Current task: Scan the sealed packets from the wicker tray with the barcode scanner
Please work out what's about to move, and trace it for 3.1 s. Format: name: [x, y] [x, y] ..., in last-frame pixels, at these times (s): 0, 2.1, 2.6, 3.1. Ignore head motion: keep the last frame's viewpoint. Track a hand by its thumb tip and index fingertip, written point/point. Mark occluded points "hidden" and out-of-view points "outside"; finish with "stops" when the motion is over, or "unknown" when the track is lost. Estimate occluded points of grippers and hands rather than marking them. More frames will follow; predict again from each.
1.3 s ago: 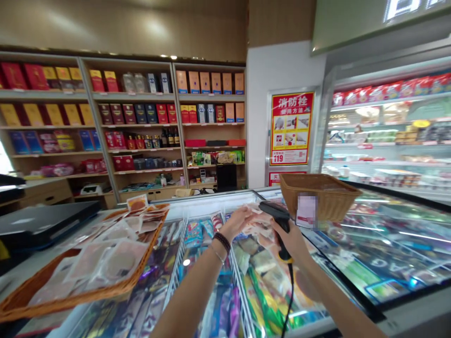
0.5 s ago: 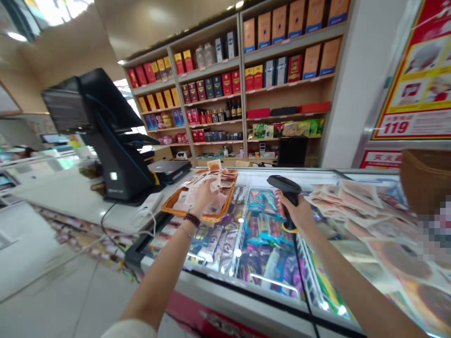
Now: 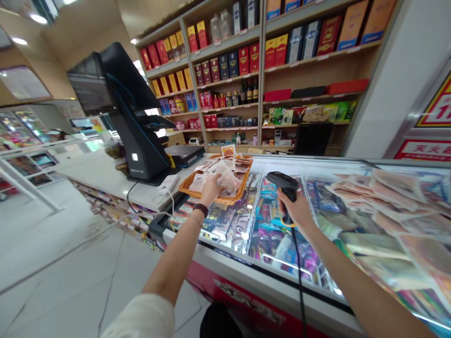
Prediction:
black handheld barcode scanner: [285, 184] [310, 191] [409, 198] [348, 181]
small sealed translucent packet: [225, 178] hidden [313, 181] hidden
right hand: [275, 189]/[282, 201] [303, 197]/[312, 208] [393, 202]/[400, 220] [337, 188]/[345, 203]

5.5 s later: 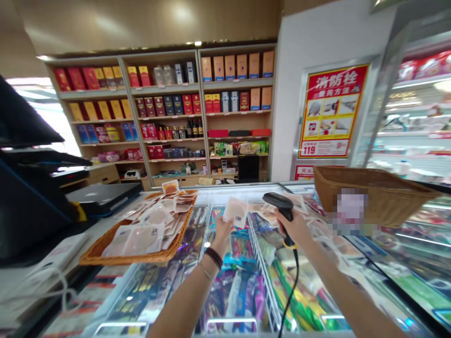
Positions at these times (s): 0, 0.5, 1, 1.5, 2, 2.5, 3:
black handheld barcode scanner: [281, 205] [327, 206] [265, 213] [204, 221] [210, 221] [199, 227] [205, 223]
small sealed translucent packet: hidden hidden hidden [145, 236] [167, 214] [178, 213] [182, 215]
right hand: [273, 210]/[280, 221] [316, 209]/[324, 222] unknown

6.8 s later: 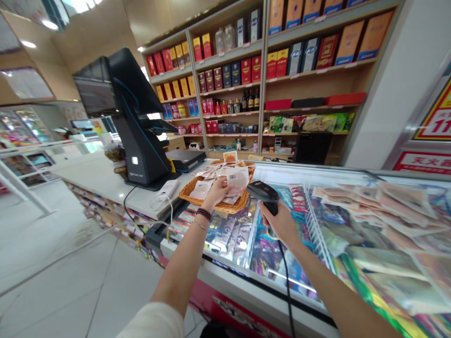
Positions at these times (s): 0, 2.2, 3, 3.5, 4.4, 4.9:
black handheld barcode scanner: [265, 194] outside [328, 172] [295, 188] [302, 189] [304, 190]
small sealed translucent packet: [235, 179] [357, 224] stops
small sealed translucent packet: hidden hidden hidden hidden [242, 177] [272, 188]
left hand: [237, 186]/[235, 179] [350, 231]/[342, 211] [226, 184]/[220, 176] [220, 183]/[220, 192] [238, 174]/[235, 171] [269, 191]/[266, 182]
right hand: [258, 202]/[264, 213] outside [314, 178]/[320, 194] [286, 194]/[291, 205] [291, 195]/[296, 206] [294, 196]/[300, 209]

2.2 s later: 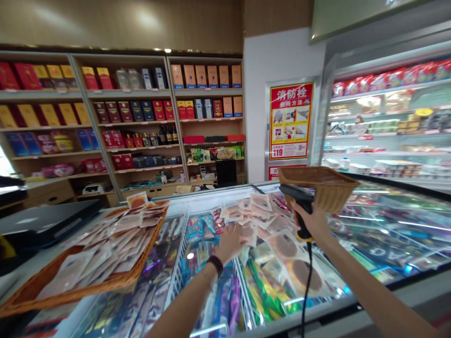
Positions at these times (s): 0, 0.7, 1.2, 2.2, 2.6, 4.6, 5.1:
black handheld barcode scanner: [300, 198] [213, 203] [195, 223] [200, 223] [202, 223] [258, 208] [197, 211]
small sealed translucent packet: hidden hidden hidden [143, 228] [185, 227] hidden hidden
left hand: [244, 241]/[239, 226] [123, 244]/[114, 235] [112, 247]/[114, 260] [136, 227]/[134, 223] [182, 231]/[179, 222] unknown
right hand: [289, 201]/[296, 213] [204, 211]/[212, 223] [186, 233]/[196, 242] [190, 233]/[200, 241] [193, 233]/[203, 243] [251, 215]/[260, 229] [188, 221]/[198, 230]

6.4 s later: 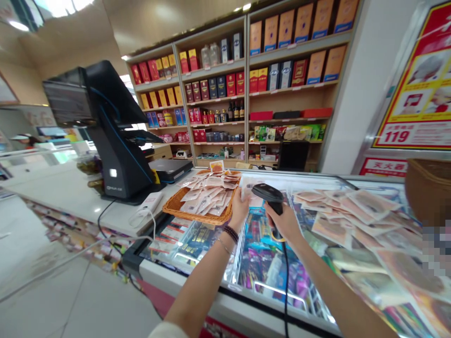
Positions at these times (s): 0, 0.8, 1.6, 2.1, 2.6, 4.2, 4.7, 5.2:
black handheld barcode scanner: [270, 195] [305, 202] [334, 199] outside [409, 205] [271, 200] stops
small sealed translucent packet: [252, 192] [268, 192] [271, 192] [323, 192] hidden hidden hidden hidden
small sealed translucent packet: hidden hidden hidden hidden hidden [194, 199] [218, 195] [236, 180]
left hand: [248, 198]/[248, 190] [264, 197]/[263, 191] [271, 195]/[266, 190] [326, 182]/[321, 188] [296, 193]/[296, 193] [201, 203]/[186, 190] [209, 196]/[212, 187] [229, 182]/[228, 182]
right hand: [262, 203]/[270, 215] [298, 211]/[305, 224] [324, 206]/[331, 221] [450, 212]/outside [390, 210]/[399, 230] [264, 208]/[271, 218] [266, 207]/[272, 217] unknown

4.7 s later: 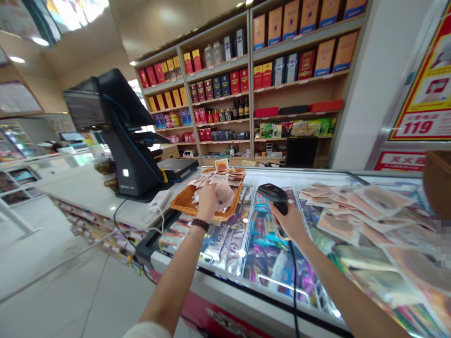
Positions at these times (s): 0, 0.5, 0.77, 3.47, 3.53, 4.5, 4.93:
black handheld barcode scanner: [275, 195] [275, 196] [276, 196] [276, 196] [277, 197] [295, 202] [291, 208]
small sealed translucent packet: [223, 192] [239, 177] [244, 178] hidden hidden hidden hidden
small sealed translucent packet: hidden [214, 198] [216, 198] hidden [217, 197] [247, 195] [261, 194]
left hand: [214, 193]/[216, 184] [232, 179]/[232, 180] [241, 183]/[238, 182] unknown

